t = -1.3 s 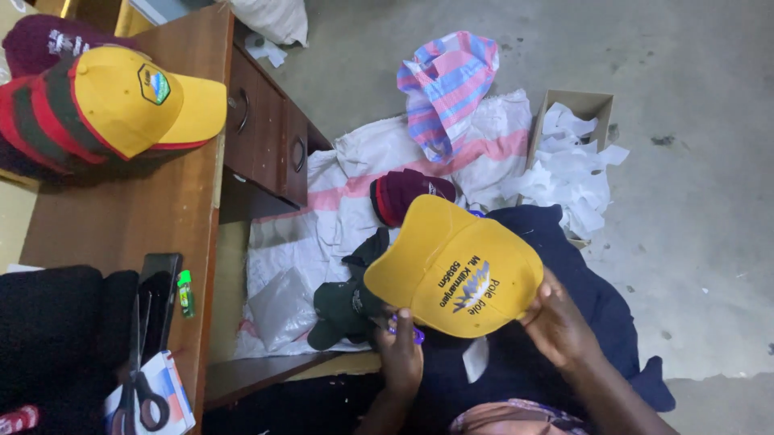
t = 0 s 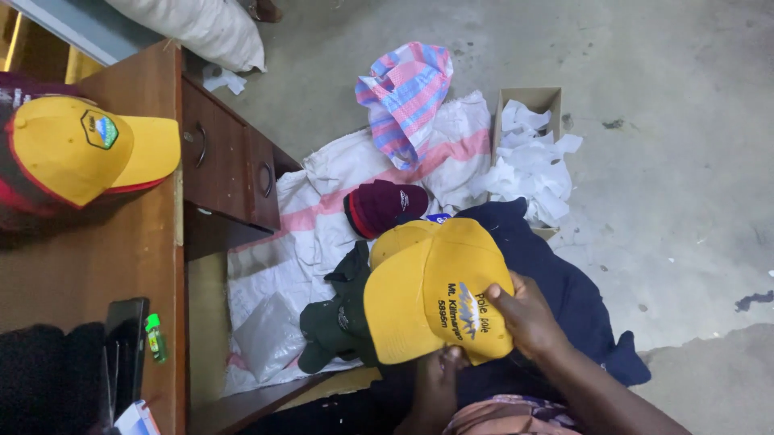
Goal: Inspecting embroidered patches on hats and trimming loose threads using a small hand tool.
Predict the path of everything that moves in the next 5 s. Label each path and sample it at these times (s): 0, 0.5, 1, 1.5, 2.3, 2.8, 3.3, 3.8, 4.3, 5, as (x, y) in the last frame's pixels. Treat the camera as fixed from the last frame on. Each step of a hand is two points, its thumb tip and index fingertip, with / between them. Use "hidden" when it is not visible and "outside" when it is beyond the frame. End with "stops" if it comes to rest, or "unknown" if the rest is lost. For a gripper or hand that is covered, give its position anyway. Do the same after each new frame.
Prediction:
yellow Kilimanjaro baseball cap: (438, 291) (426, 328) (432, 325) (433, 325) (436, 322) (437, 322) (439, 306) (444, 294) (435, 303) (431, 309)
small purple thread snips: hidden (442, 351) (452, 352) (455, 353) (461, 347) (461, 351) (460, 353) (453, 344) (453, 352) (447, 352)
left hand: (452, 357)/(458, 361) (453, 359)/(447, 319) (459, 365)/(452, 331) (458, 368)/(455, 331) (455, 362)/(457, 333) (460, 365)/(457, 332) (459, 369)/(455, 333) (452, 365)/(452, 330) (454, 365)/(452, 331) (449, 358)/(446, 332)
right hand: (490, 288)/(479, 286) (470, 312)/(452, 319) (476, 318)/(461, 323) (478, 318)/(461, 322) (478, 323)/(465, 326) (480, 322)/(466, 322) (480, 325)/(473, 317) (476, 326)/(473, 323) (478, 316)/(466, 309) (475, 321)/(462, 316)

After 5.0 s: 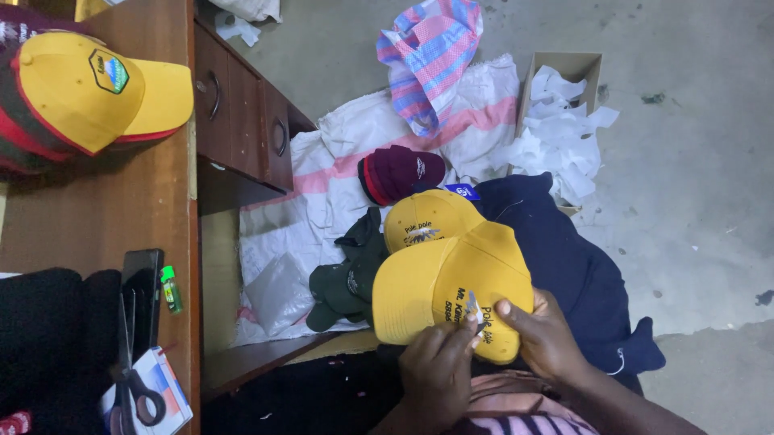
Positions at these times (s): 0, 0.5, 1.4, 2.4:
yellow Kilimanjaro baseball cap: (455, 289) (454, 293) (457, 298) (456, 305)

